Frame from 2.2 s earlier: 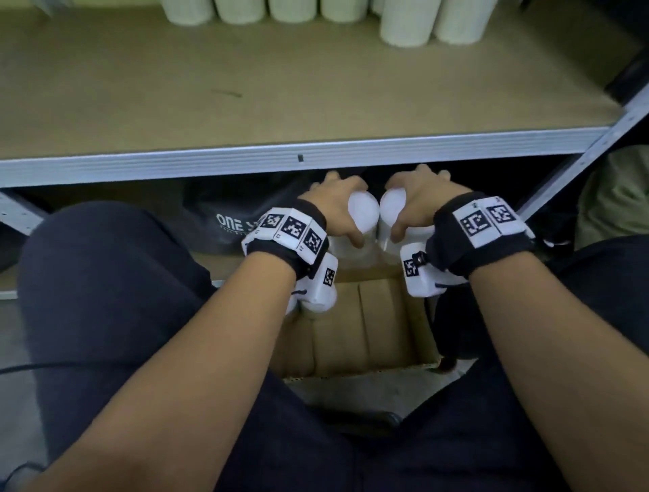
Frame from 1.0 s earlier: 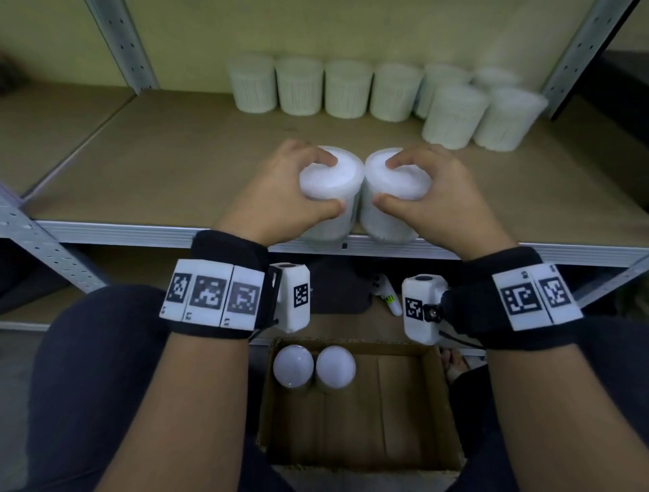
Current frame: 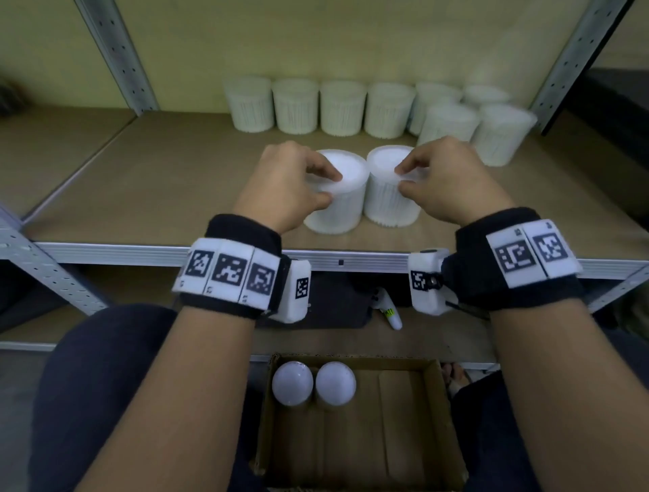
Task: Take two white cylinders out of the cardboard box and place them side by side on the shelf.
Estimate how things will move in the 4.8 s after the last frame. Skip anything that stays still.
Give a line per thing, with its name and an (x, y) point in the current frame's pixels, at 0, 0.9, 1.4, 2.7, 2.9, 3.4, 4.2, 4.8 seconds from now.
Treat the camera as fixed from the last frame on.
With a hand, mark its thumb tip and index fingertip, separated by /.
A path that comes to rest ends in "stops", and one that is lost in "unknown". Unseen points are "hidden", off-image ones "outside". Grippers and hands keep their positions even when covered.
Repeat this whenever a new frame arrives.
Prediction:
white cylindrical tub: (338, 191) (351, 132) (350, 131) (347, 125) stops
white cylindrical tub: (392, 186) (389, 134) (389, 133) (398, 131) stops
white cylindrical tub: (292, 383) (292, 383) (292, 383) (292, 383) (301, 383) (301, 385) (302, 385) (319, 338)
white cylindrical tub: (336, 383) (336, 383) (336, 383) (336, 383) (331, 382) (330, 385) (335, 384) (369, 338)
left hand: (331, 192)/(340, 171) (352, 121)/(353, 109) (354, 133)/(351, 104) (295, 383)/(295, 357) (296, 402)/(297, 357) (298, 408)/(299, 368) (299, 398)/(304, 365) (317, 372)/(331, 314)
right hand: (403, 179)/(398, 165) (397, 121)/(393, 118) (392, 136)/(396, 110) (332, 376)/(335, 359) (333, 394)/(333, 360) (327, 413)/(322, 370) (337, 399)/(329, 366) (373, 374)/(354, 316)

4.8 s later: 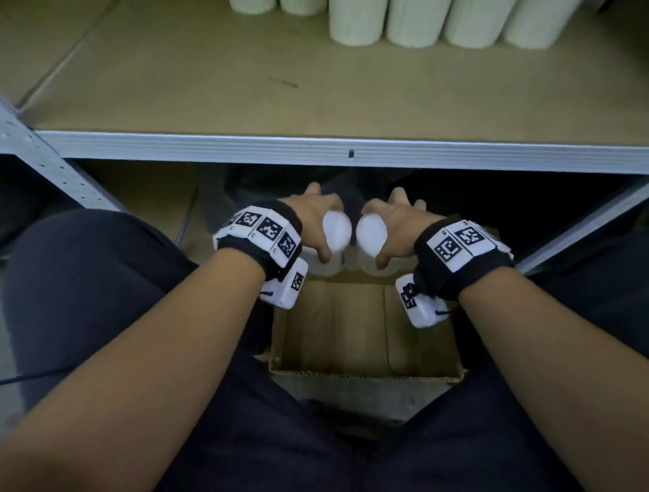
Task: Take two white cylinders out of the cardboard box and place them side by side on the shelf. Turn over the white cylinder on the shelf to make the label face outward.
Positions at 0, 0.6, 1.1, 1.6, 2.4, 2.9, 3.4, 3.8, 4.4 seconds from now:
white cylindrical tub: (329, 241) (337, 147) (331, 88) (328, 85) (267, 51) (240, 12) (242, 1) (243, 1) outside
white cylindrical tub: (378, 243) (420, 148) (407, 91) (404, 88) (330, 48) (295, 10) (294, 3) (295, 1) outside
left hand: (326, 264)/(341, 215) (346, 170)/(363, 75) (360, 87)/(336, 53) (311, 87)/(329, 54) (252, 35)/(262, 15) outside outside outside outside
right hand: (381, 269)/(364, 218) (415, 182)/(397, 79) (387, 90)/(403, 54) (419, 84)/(414, 64) (332, 26)/(331, 17) outside outside outside outside

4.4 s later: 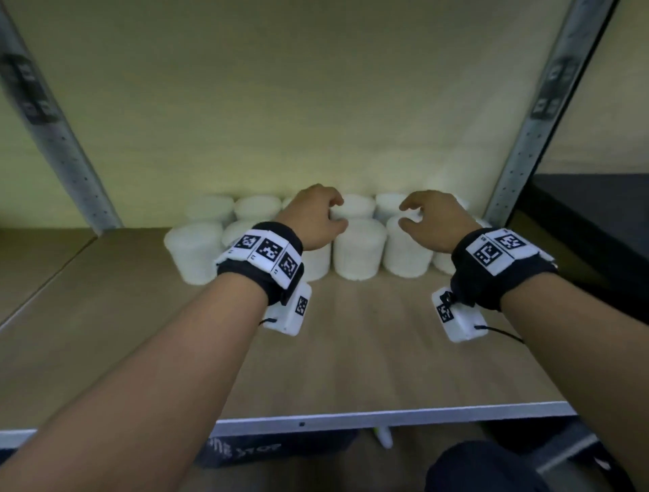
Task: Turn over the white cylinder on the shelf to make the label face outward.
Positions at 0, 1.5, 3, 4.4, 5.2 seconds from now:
white cylindrical tub: (446, 260) (460, 245) stops
left hand: (347, 220)/(342, 201) (430, 232)/(414, 218) stops
right hand: (401, 220)/(401, 210) (463, 229)/(466, 218) (454, 227)/(471, 220) (468, 225)/(463, 213) (468, 223)/(468, 214)

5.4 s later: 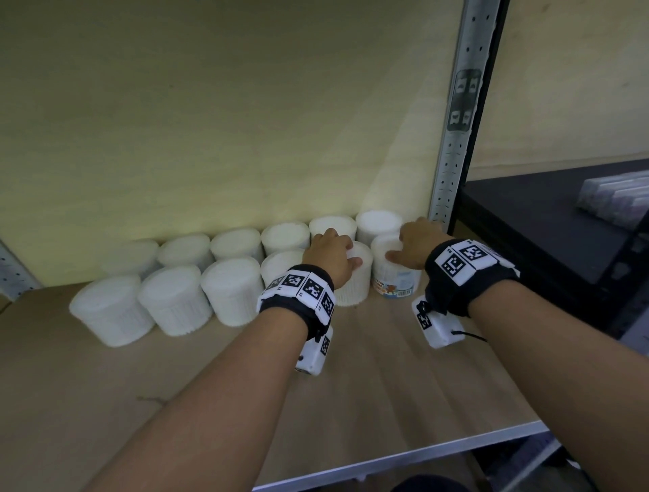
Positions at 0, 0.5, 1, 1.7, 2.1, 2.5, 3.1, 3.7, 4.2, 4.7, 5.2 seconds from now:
white cylindrical tub: (352, 274) (352, 273) (351, 274) (351, 275) (349, 274) (350, 274) (353, 274) (352, 276) (353, 275) (352, 276) (363, 310)
white cylindrical tub: (396, 267) (396, 266) (395, 266) (396, 267) (396, 266) (396, 267) (396, 266) (396, 267) (397, 267) (397, 267) (414, 295)
left hand: (359, 257)/(348, 244) (358, 257)/(348, 243) (359, 257)/(349, 244) (353, 261)/(354, 244) (352, 252)/(343, 242) (353, 261)/(347, 242) (367, 259)/(345, 244) (362, 253)/(349, 238) (358, 261)/(353, 238) (355, 267)/(354, 243) (371, 297)/(371, 267)
right hand: (384, 253)/(405, 240) (386, 244)/(403, 233) (385, 251)/(398, 234) (391, 257)/(390, 236) (392, 257)/(392, 236) (392, 257)/(390, 236) (392, 257)/(391, 236) (392, 259)/(391, 237) (392, 259)/(391, 238) (393, 260)/(392, 239) (414, 288)/(408, 260)

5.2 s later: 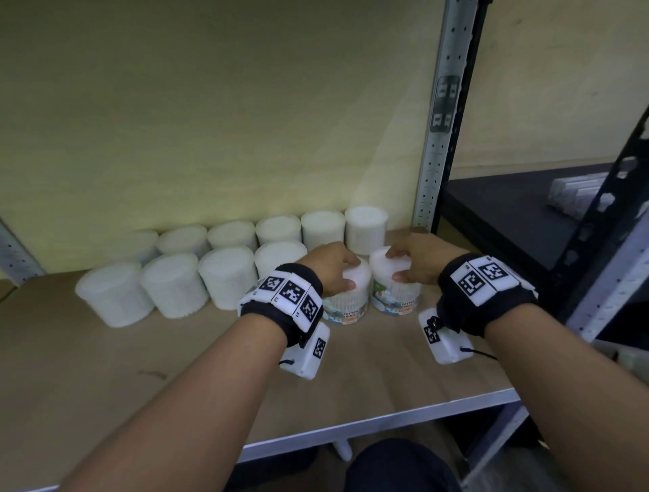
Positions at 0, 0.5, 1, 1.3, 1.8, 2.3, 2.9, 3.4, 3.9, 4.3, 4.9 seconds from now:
white cylindrical tub: (279, 258) (279, 258) (279, 258) (279, 258) (279, 258) (276, 272) stops
white cylindrical tub: (346, 292) (367, 348) (375, 371) (372, 372) (319, 364) stops
white cylindrical tub: (394, 281) (429, 329) (442, 348) (445, 351) hidden hidden hidden hidden hidden hidden hidden
left hand: (355, 282)/(356, 256) (381, 334)/(384, 301) (392, 355)/(393, 316) (381, 333)/(383, 300) (256, 276)/(254, 258) (238, 266)/(228, 249) stops
right hand: (394, 274)/(390, 250) (430, 326)/(420, 292) (441, 345)/(430, 306) (428, 322)/(422, 289) (284, 281)/(295, 265) (256, 263)/(281, 246) (276, 266)/(277, 243) (264, 262)/(286, 242) (277, 258)/(272, 239) (265, 262)/(285, 244) (265, 250)/(281, 235)

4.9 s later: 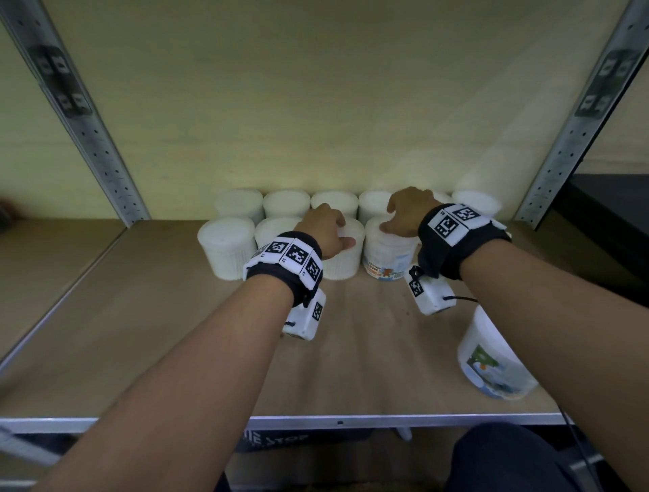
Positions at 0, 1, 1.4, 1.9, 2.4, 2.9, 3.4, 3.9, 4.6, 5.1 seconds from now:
white cylindrical tub: (342, 250) (341, 250) (340, 251) (343, 251) (343, 251) (342, 251) (341, 251) (340, 250) (340, 273) (340, 325)
white cylindrical tub: (388, 250) (389, 250) (390, 252) (389, 251) (390, 252) (390, 251) (390, 251) (389, 252) (391, 273) (407, 326)
left hand: (353, 239)/(340, 221) (353, 239)/(341, 220) (343, 242)/(348, 221) (358, 232)/(338, 217) (336, 234)/(360, 221) (358, 233)/(339, 216) (354, 227)/(338, 212) (350, 236)/(346, 215) (350, 261)/(348, 236) (353, 314)/(353, 281)
right hand: (382, 225)/(393, 212) (395, 238)/(382, 216) (399, 237)/(382, 217) (399, 237)/(382, 218) (399, 238)/(382, 218) (399, 238)/(383, 219) (399, 239)/(382, 219) (397, 237)/(382, 219) (405, 260)/(385, 237) (414, 317)/(394, 279)

